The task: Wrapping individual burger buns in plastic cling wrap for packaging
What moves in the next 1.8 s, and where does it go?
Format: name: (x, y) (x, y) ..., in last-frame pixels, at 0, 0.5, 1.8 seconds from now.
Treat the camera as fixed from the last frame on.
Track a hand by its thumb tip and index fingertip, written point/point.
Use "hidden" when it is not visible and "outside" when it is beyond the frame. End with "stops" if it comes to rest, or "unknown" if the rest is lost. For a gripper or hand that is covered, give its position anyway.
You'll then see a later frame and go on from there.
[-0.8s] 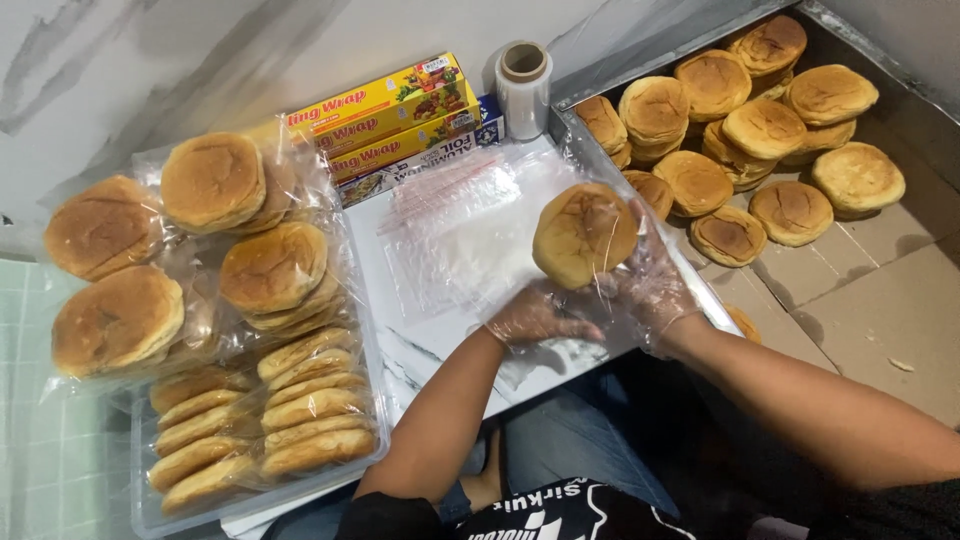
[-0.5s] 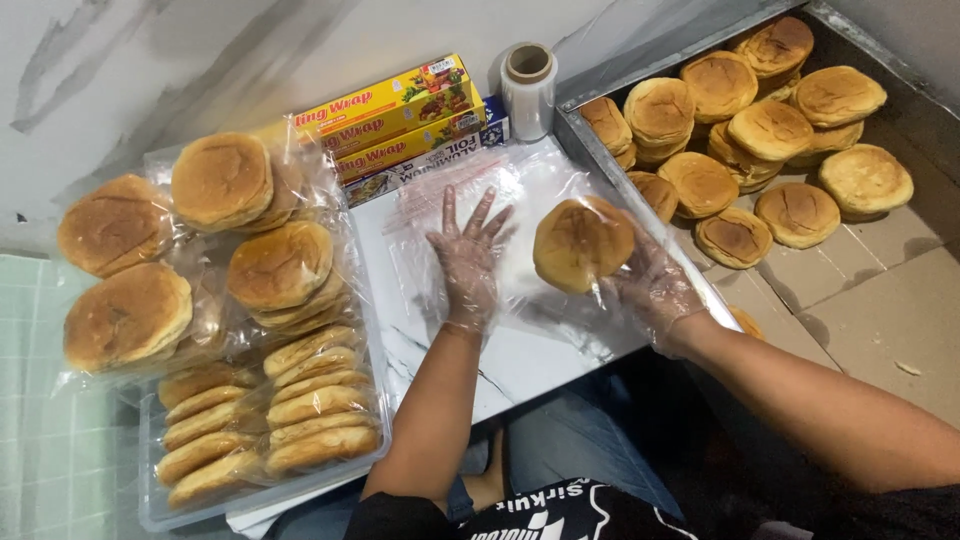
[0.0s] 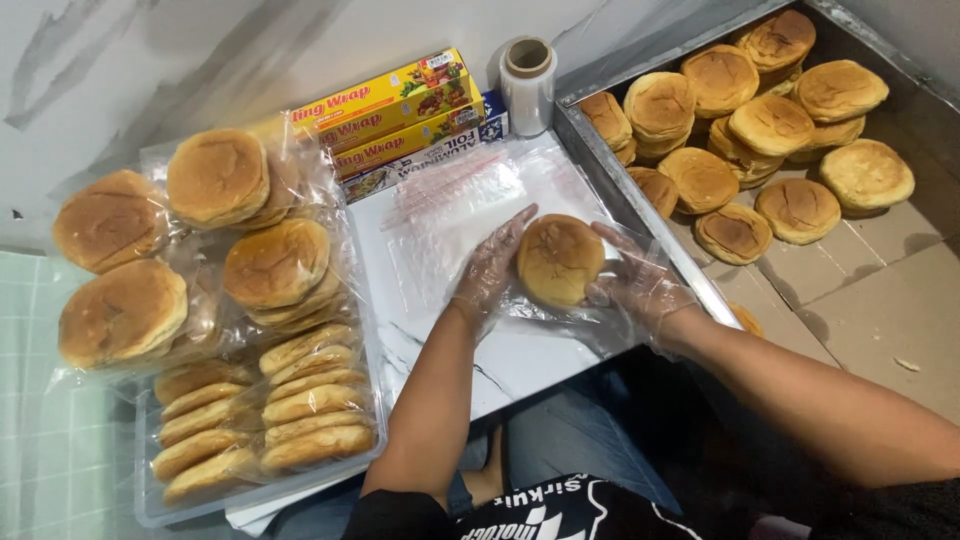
round golden burger bun: (559, 261) (546, 252) (580, 280)
left hand: (526, 222)/(544, 200) (546, 235)/(534, 222) (543, 230)/(547, 222)
right hand: (583, 288)/(590, 219) (609, 250)/(620, 204) (635, 245)/(607, 234)

